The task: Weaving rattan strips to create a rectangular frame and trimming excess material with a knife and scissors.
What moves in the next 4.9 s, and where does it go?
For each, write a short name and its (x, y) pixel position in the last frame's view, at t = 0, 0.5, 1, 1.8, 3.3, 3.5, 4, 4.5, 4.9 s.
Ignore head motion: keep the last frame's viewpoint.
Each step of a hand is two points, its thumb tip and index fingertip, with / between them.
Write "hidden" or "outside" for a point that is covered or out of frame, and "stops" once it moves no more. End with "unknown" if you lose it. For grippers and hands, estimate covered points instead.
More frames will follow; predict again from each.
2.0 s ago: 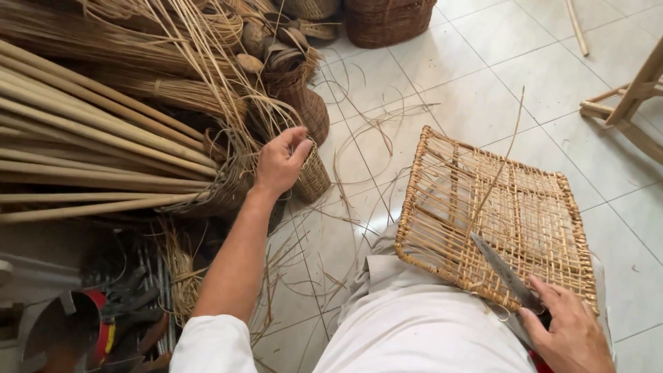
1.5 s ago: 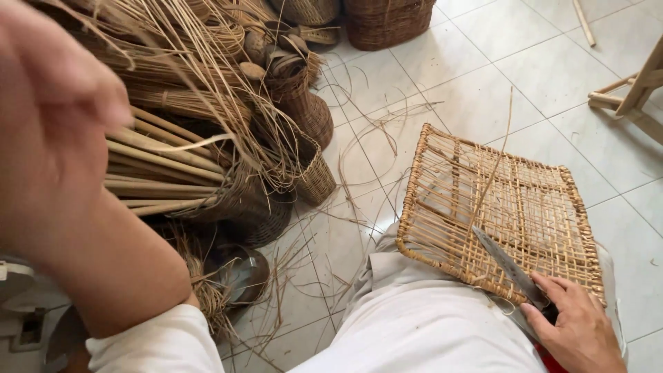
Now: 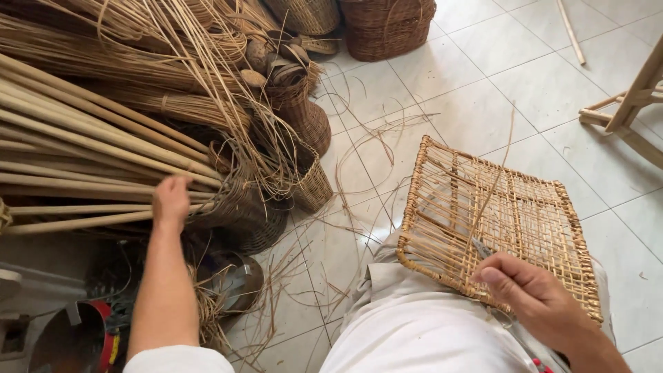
long thin rattan strip: hidden hidden hidden (243, 115) (291, 156) (302, 176) (314, 147) (319, 129) (317, 132)
left hand: (182, 181)/(192, 178) (244, 254)/(244, 259) (246, 123)/(231, 120) (276, 159)/(277, 160) (270, 132)/(277, 123) (260, 130)/(268, 122) (291, 178)/(296, 171) (252, 184)/(239, 181) (257, 188)/(258, 202)
right hand: (488, 276)/(475, 287) (510, 290)/(516, 270) (512, 295)/(527, 272) (511, 294)/(524, 270) (324, 213)/(324, 218) (343, 232)/(340, 237) (372, 221)/(366, 223) (395, 205)/(384, 204) (388, 204)/(377, 204)

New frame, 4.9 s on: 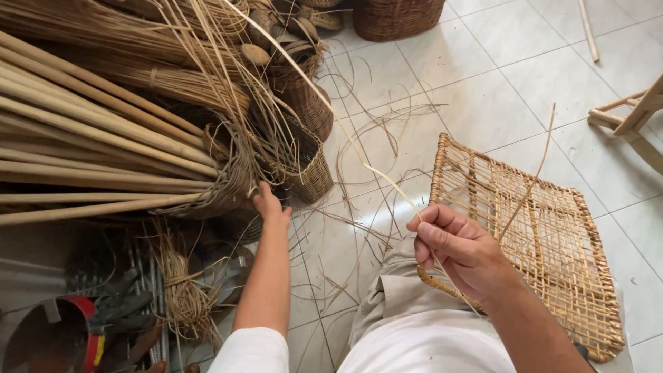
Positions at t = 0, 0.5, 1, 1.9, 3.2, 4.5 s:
long thin rattan strip: (347, 137) (355, 137) (336, 204) (359, 186) (300, 184) (253, 208)
left hand: (261, 181)/(259, 195) (326, 200)/(335, 193) (387, 261)/(399, 248) (329, 227)/(318, 205) (321, 200)/(324, 197) (265, 204)/(270, 204)
right hand: (425, 225)/(411, 224) (430, 221)/(417, 219) (406, 237)/(393, 211) (394, 252)/(382, 246) (397, 219)/(383, 188) (342, 183)/(329, 191)

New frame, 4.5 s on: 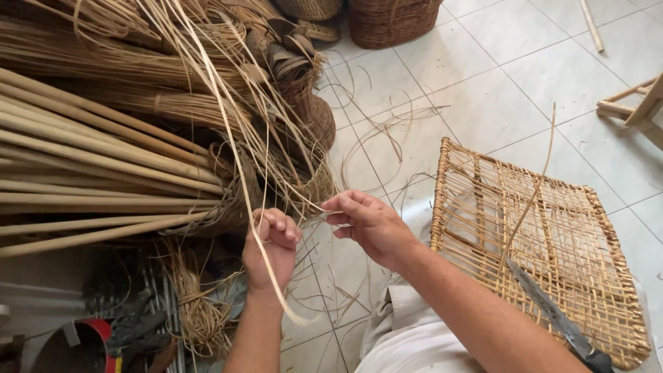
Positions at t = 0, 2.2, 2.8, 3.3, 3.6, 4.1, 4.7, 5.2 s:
long thin rattan strip: (254, 226) outside (613, 249) (569, 194) (603, 244) (569, 314) (529, 234) (586, 370)
left hand: (265, 221)/(271, 220) (601, 242)/outside (311, 63)/(307, 56) (169, 105)/(174, 114) (235, 85)/(213, 48) (467, 257)/(468, 260) (375, 168)/(377, 169) outside
right hand: (339, 196)/(327, 204) outside outside outside outside outside outside outside/(560, 371)

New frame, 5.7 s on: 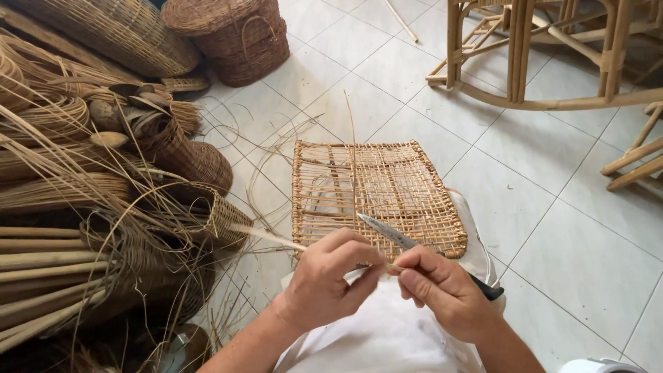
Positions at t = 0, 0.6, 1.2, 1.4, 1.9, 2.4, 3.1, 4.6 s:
black-handled knife: (420, 250) (420, 250) (420, 250) (420, 250) (424, 252) (443, 240) (378, 266) (377, 265)
long thin rattan strip: (302, 249) (395, 290) (399, 281) (388, 277) (354, 254) (357, 244) (401, 266) (401, 266)
left hand: (380, 265)/(379, 263) (387, 299)/(388, 298) (395, 289)/(402, 288) (389, 293)/(396, 290) (343, 260)/(348, 260) (354, 251)/(357, 249) (387, 286)/(410, 290) (388, 286)/(410, 285)
right hand: (405, 275)/(392, 277) (401, 282)/(390, 278) (403, 290)/(379, 256) (403, 281)/(380, 264) (428, 273)/(427, 245) (447, 266)/(438, 251) (390, 292)/(383, 241) (393, 292)/(391, 232)

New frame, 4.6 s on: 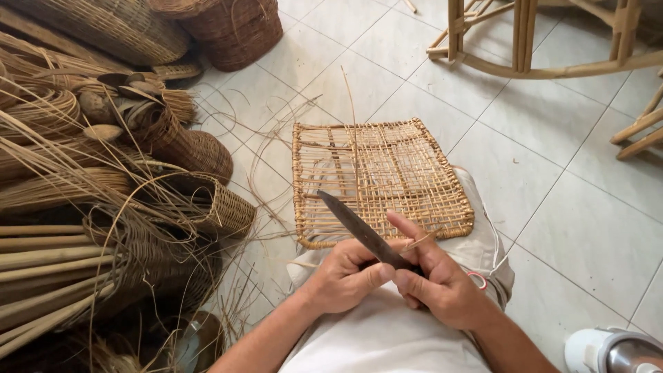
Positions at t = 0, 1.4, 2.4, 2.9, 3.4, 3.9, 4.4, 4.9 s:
black-handled knife: (380, 248) (383, 257) (437, 240) (443, 257) stops
red-handled scissors: (474, 280) (474, 280) (474, 280) (474, 280) (455, 287) (459, 292) (512, 292) (429, 267)
long thin rattan strip: (404, 249) (400, 256) (350, 239) (370, 239) (366, 212) (371, 205) (379, 192) (416, 197)
left hand: (391, 269)/(414, 267) (387, 273)/(406, 264) (330, 242)/(339, 239) (354, 242)/(361, 234) (353, 233)/(352, 229) (360, 226)/(356, 224) (367, 216)/(369, 208) (404, 219)/(408, 210)
right hand: (397, 275)/(393, 213) (396, 275)/(387, 269) (434, 254)/(420, 226) (454, 286)/(461, 282) (484, 306)/(483, 296) (488, 309)/(493, 309) (520, 313)/(524, 310) (420, 285)/(424, 272)

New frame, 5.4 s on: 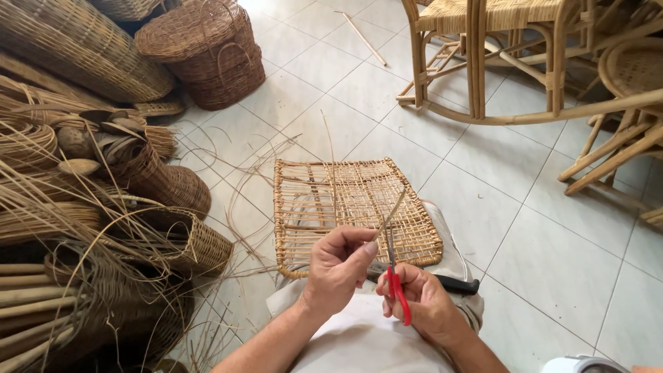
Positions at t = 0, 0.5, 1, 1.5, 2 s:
red-handled scissors: (394, 279) (393, 275) (397, 286) (433, 317) (419, 318)
long thin rattan strip: (385, 225) (390, 239) (388, 259) (332, 244) (298, 277)
left hand: (372, 246)/(374, 239) (378, 253)/(381, 247) (382, 259)/(388, 254) (334, 243)/(337, 235) (405, 293)/(396, 289)
right hand: (388, 301)/(389, 292) (383, 300)/(385, 289) (394, 300)/(403, 308) (452, 326)/(453, 325) (408, 287)/(421, 309)

